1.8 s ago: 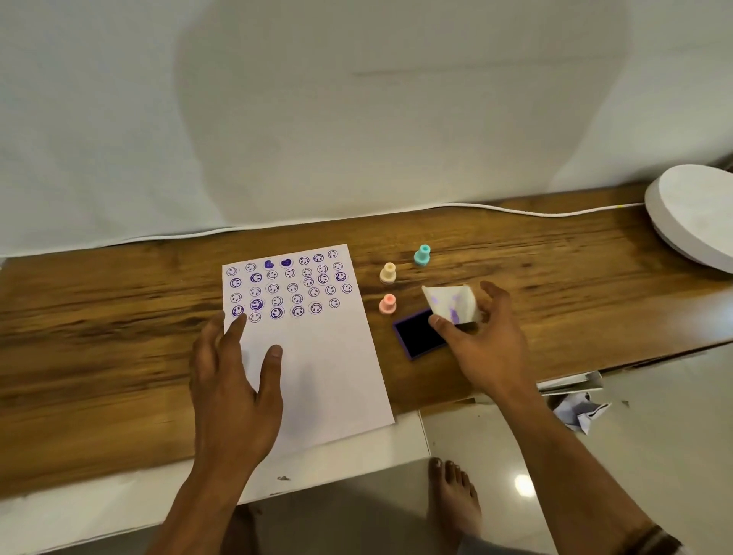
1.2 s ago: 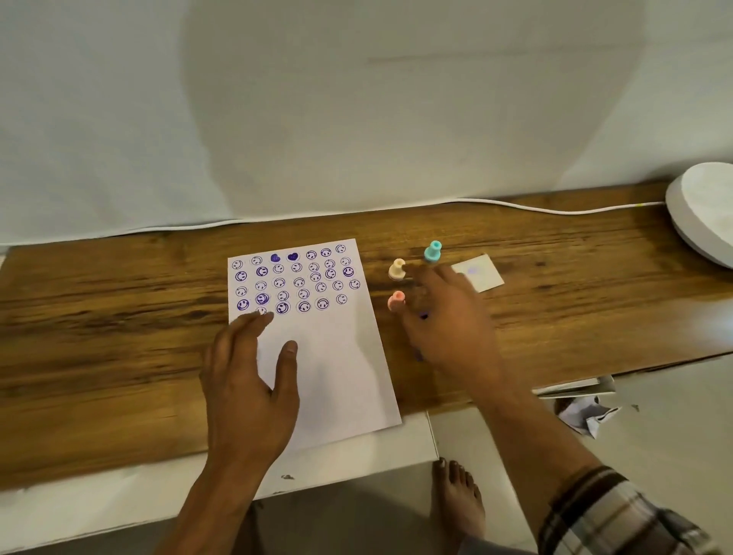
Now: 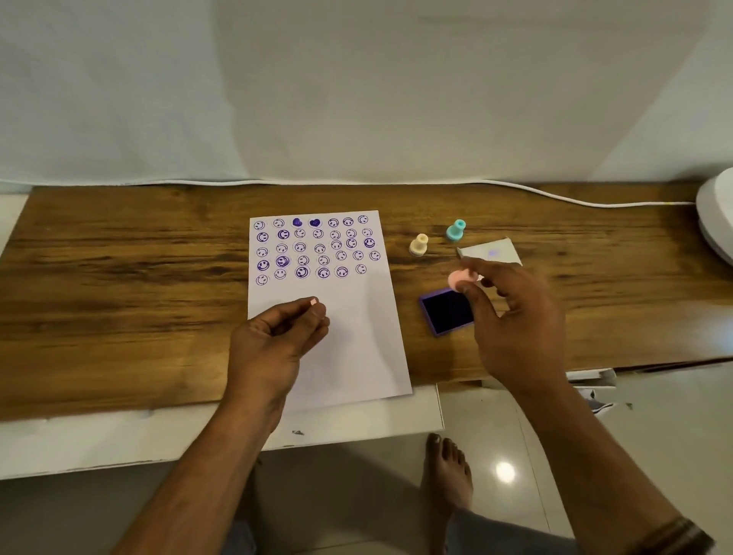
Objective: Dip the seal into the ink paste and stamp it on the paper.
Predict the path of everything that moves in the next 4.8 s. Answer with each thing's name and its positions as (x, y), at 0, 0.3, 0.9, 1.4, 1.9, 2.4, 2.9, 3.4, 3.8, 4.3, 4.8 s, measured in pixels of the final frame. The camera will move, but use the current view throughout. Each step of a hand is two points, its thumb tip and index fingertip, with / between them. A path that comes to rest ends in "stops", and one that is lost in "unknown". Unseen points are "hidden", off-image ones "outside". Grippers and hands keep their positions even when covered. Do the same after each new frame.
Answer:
pink stamp: (460, 279) (444, 309) (454, 305) (450, 283) (375, 259) (372, 266) (377, 267) (423, 240) (476, 290) (445, 305) (445, 306)
small pink stamp cap: (314, 302) (317, 304) (316, 304) (312, 313) stops
right hand: (464, 291)/(469, 270) (449, 309)/(449, 304) (459, 308)/(459, 299) (440, 281)/(451, 269) (377, 260)/(377, 246) (375, 268)/(373, 255) (384, 269)/(383, 255) (430, 241)/(436, 232) (480, 294)/(485, 275) (453, 310)/(453, 293) (455, 312)/(456, 294)

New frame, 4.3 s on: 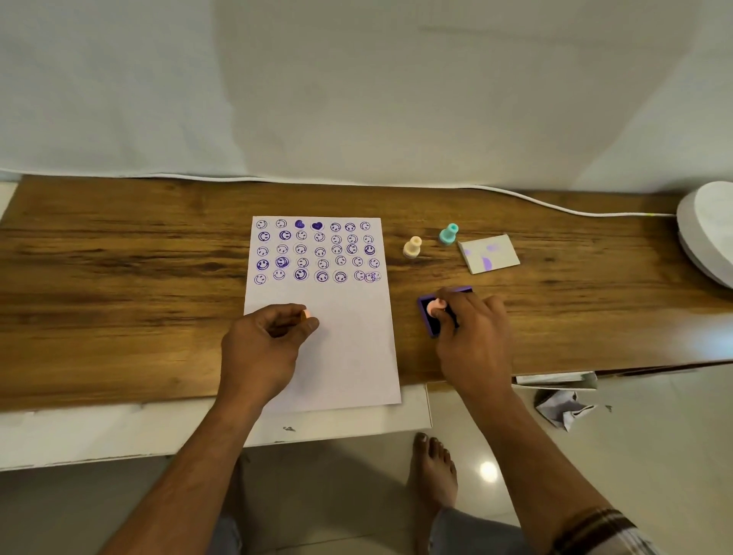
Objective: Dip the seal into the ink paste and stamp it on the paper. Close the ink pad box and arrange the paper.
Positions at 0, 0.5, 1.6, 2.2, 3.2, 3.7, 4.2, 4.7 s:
pink stamp: (436, 307) (435, 308) (360, 271) (244, 289) (273, 263) (364, 327) (372, 332) (424, 260)
small pink stamp cap: (307, 314) (306, 315) (305, 318) (243, 308) (251, 306) (341, 327) (355, 330) hidden
left hand: (313, 320)/(305, 309) (314, 323)/(306, 310) (314, 323)/(304, 310) (251, 309)/(244, 303) (262, 315)/(253, 304) (343, 341)/(343, 321) (355, 339)/(354, 324) (343, 324)/(335, 303)
right hand: (444, 312)/(445, 296) (446, 314)/(447, 296) (377, 275)/(369, 259) (273, 291)/(259, 276) (288, 260)/(294, 248) (373, 338)/(376, 314) (376, 336)/(376, 315) (425, 263)/(429, 249)

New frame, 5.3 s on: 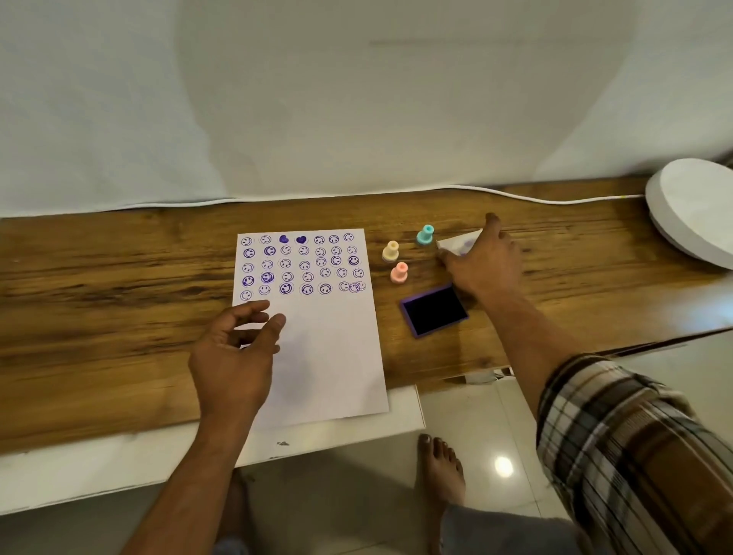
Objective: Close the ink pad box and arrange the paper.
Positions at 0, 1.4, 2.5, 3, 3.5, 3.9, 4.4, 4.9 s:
white ink-stained pad cover: (462, 244) (392, 314) (372, 316) (367, 316) (374, 316) (444, 304) stops
purple ink pad: (434, 310) (381, 306) (363, 306) (358, 310) (364, 308) (438, 296) stops
left hand: (276, 317)/(265, 303) (391, 360)/(354, 306) (376, 354)/(353, 305) (376, 349)/(352, 299) (383, 354)/(360, 301) (269, 337)/(226, 311) (293, 318)/(244, 306) (249, 334)/(247, 316)
right hand: (438, 246)/(494, 217) (361, 330)/(419, 282) (345, 332)/(387, 284) (349, 334)/(379, 297) (351, 336)/(382, 296) (422, 316)/(470, 287) (345, 367)/(355, 336) (342, 358)/(354, 319)

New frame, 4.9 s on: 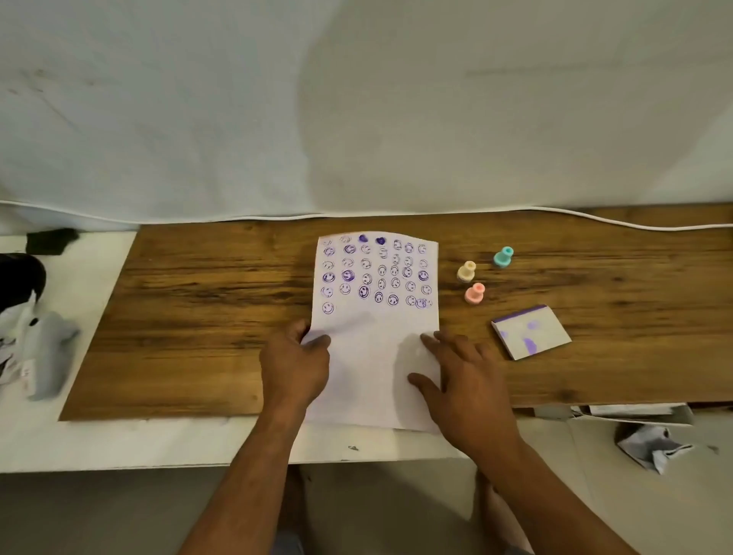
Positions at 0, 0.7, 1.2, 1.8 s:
stamped white paper sheet: (374, 328) (380, 298) (381, 301) (383, 332)
left hand: (330, 340)/(329, 323) (328, 328)/(325, 310) stops
right hand: (415, 373)/(427, 336) (450, 332)/(454, 329) (451, 330)/(455, 328) (438, 311)/(461, 285)

